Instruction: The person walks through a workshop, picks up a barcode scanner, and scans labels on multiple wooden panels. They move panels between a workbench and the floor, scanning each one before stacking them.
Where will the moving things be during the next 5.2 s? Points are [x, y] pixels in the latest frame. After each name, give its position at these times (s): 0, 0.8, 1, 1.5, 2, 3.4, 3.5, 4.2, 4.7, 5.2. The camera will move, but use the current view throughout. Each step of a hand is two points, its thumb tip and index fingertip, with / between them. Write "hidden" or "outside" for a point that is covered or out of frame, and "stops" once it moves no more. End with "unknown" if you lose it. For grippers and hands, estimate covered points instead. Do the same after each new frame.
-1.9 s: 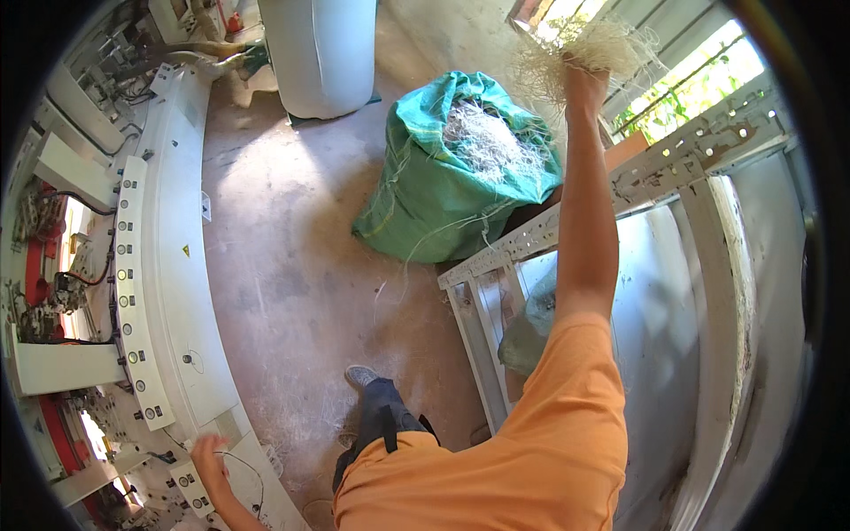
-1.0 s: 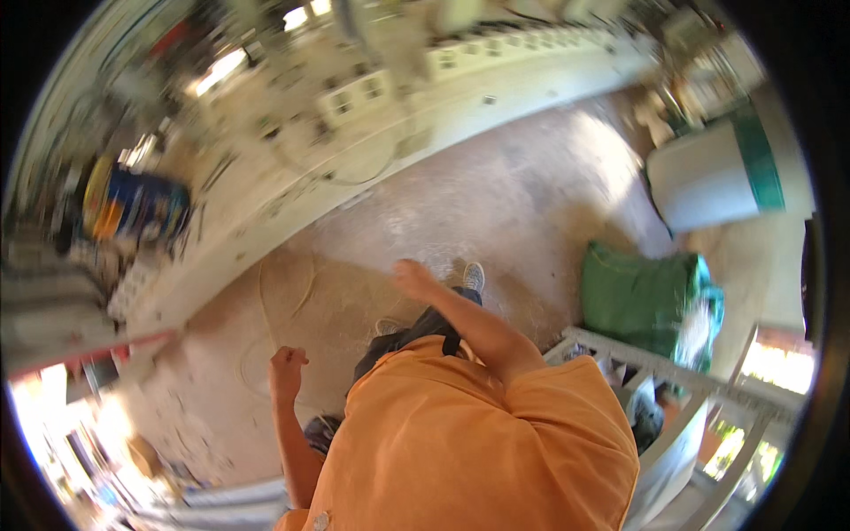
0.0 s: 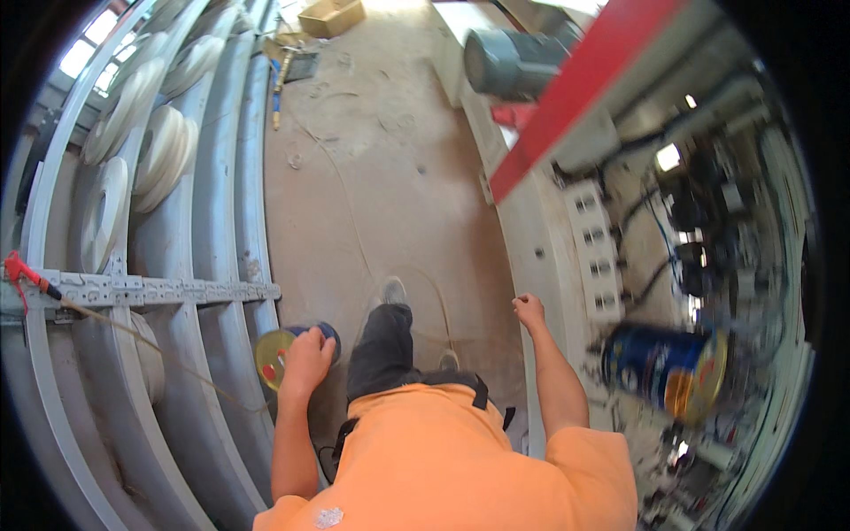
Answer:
left hand: [331, 340]/[320, 343] [331, 55]/[322, 62] [324, 23]/[316, 28] outside outside outside outside outside outside outside
right hand: [513, 302]/[516, 301] [439, 169]/[447, 177] [410, 71]/[418, 76] [414, 32]/[418, 39] [421, 7]/[422, 10] outside outside outside outside outside

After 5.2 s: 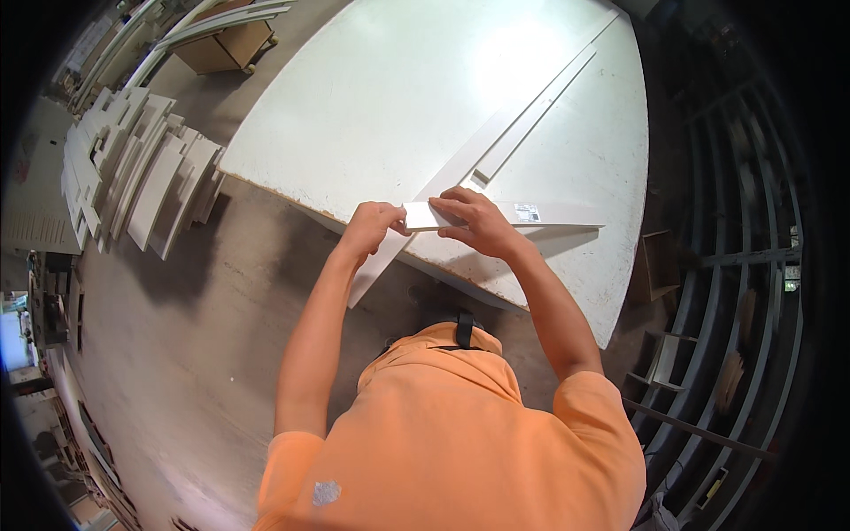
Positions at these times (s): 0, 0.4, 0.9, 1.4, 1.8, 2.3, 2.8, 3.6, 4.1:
left hand: [401, 210]/[404, 225] [393, 214]/[396, 225] [285, 346]/[293, 354] [215, 437]/[222, 439] [182, 499]/[187, 498] [165, 514]/[166, 514] [143, 504]/[143, 503] [113, 499]/[119, 503] [98, 496]/[99, 496]
right hand: [447, 228]/[435, 196] [438, 224]/[426, 198] [320, 289]/[314, 276] [230, 396]/[227, 389] [176, 446]/[174, 442] [176, 448]/[178, 441] [157, 455]/[160, 454] [135, 459]/[138, 458] [96, 467]/[96, 465]

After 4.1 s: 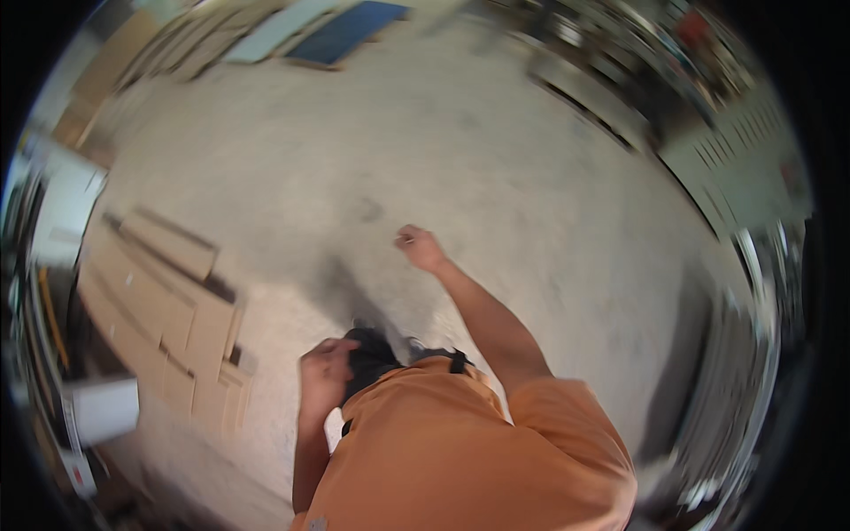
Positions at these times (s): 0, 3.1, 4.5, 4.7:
yellow air blow gun: hidden [38, 185] [25, 232] [13, 234]
left hand: [341, 350]/[351, 360] [38, 153]/[37, 155] [37, 253]/[36, 259] [38, 247]/[39, 254]
right hand: [396, 241]/[399, 235] [116, 134]/[119, 133] [57, 231]/[59, 230] [51, 215]/[53, 215]

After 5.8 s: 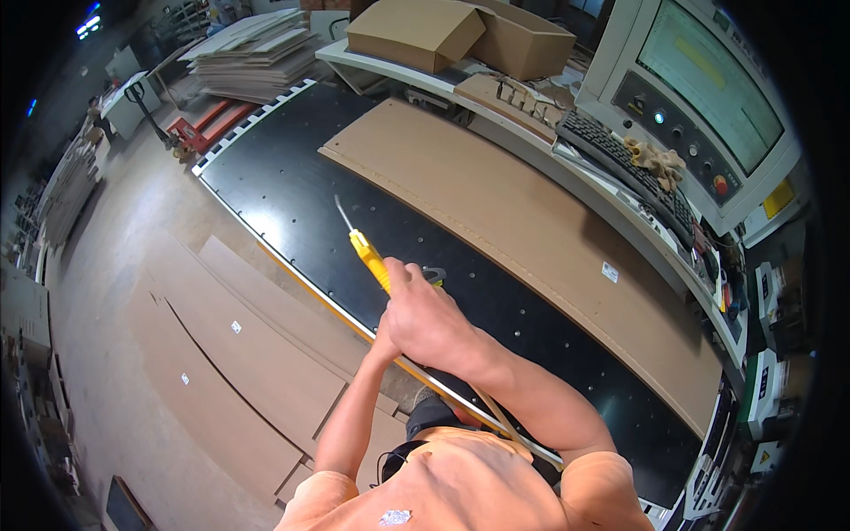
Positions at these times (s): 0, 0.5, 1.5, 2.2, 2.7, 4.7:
black barcode scanner: [430, 277] [414, 287] [563, 287] [548, 278] [550, 276] [516, 400]
yellow air blow gun: [371, 259] [501, 333] [717, 436] [743, 437] hidden hidden
long grooved wooden panel: [558, 246] [558, 246] [558, 246] [558, 246] [558, 246] [560, 363]
left hand: [424, 309]/[421, 306] [424, 303]/[426, 302] [570, 306]/[565, 303] [553, 288]/[545, 292] [563, 289]/[552, 295] [526, 400]/[523, 408]
right hand: [399, 305]/[398, 275] [516, 381]/[527, 352] [660, 426]/[667, 428] [708, 425]/[709, 429] outside [644, 507]/[652, 514]

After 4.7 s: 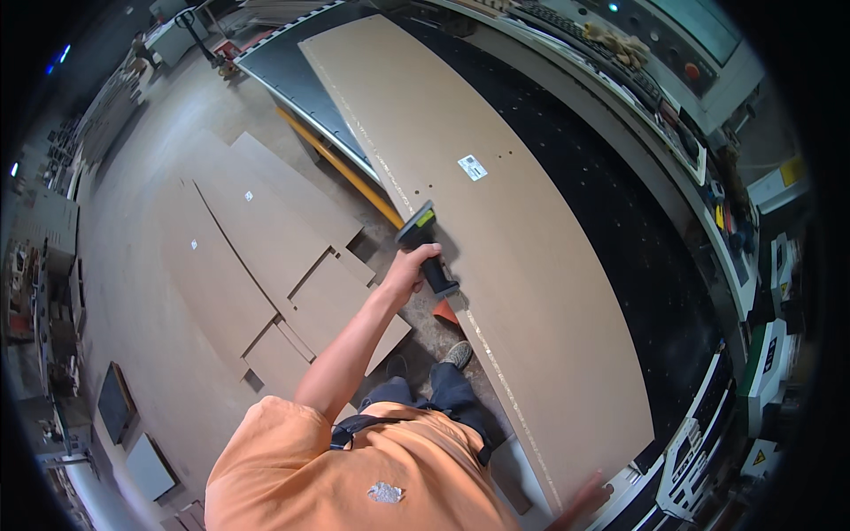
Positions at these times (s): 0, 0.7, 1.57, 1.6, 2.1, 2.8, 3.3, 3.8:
black barcode scanner: [425, 243] [364, 304] [226, 507] [223, 515] outside hidden hidden hidden
long grooved wooden panel: [498, 232] [446, 245] [219, 392] [213, 406] outside hidden hidden hidden
left hand: [435, 244]/[437, 258] [377, 308]/[378, 314] [227, 507]/[234, 506] [222, 514]/[231, 514] outside unknown
right hand: [608, 469]/[617, 485] [597, 431]/[599, 435] [233, 476]/[263, 464] [220, 474]/[248, 462] [143, 517]/[140, 500] outside unknown

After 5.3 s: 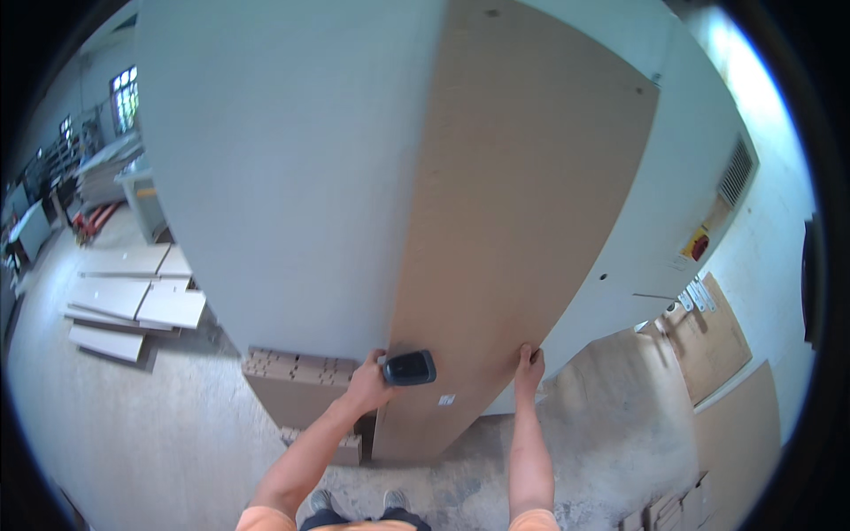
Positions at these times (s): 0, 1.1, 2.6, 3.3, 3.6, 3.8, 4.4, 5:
black barcode scanner: [405, 369] [156, 373] [160, 284] [150, 277] [163, 273] [189, 264] [168, 246] [177, 174]
long plain wooden panel: [112, 295] [112, 295] [112, 295] [143, 258] [143, 256] [156, 258] [206, 204] [234, 163]
left hand: [400, 388]/[395, 371] [160, 376]/[161, 380] [162, 281]/[163, 285] [153, 274]/[154, 279] [166, 269]/[167, 273] [192, 259]/[193, 264] [170, 243]/[171, 247] [180, 171]/[182, 175]
right hand: [526, 343]/[526, 351] [251, 395]/[256, 399] [215, 240]/[219, 239] [165, 257]/[171, 255] [181, 248]/[184, 250] [205, 237]/[208, 242] [268, 161]/[269, 170] [286, 153]/[293, 163]

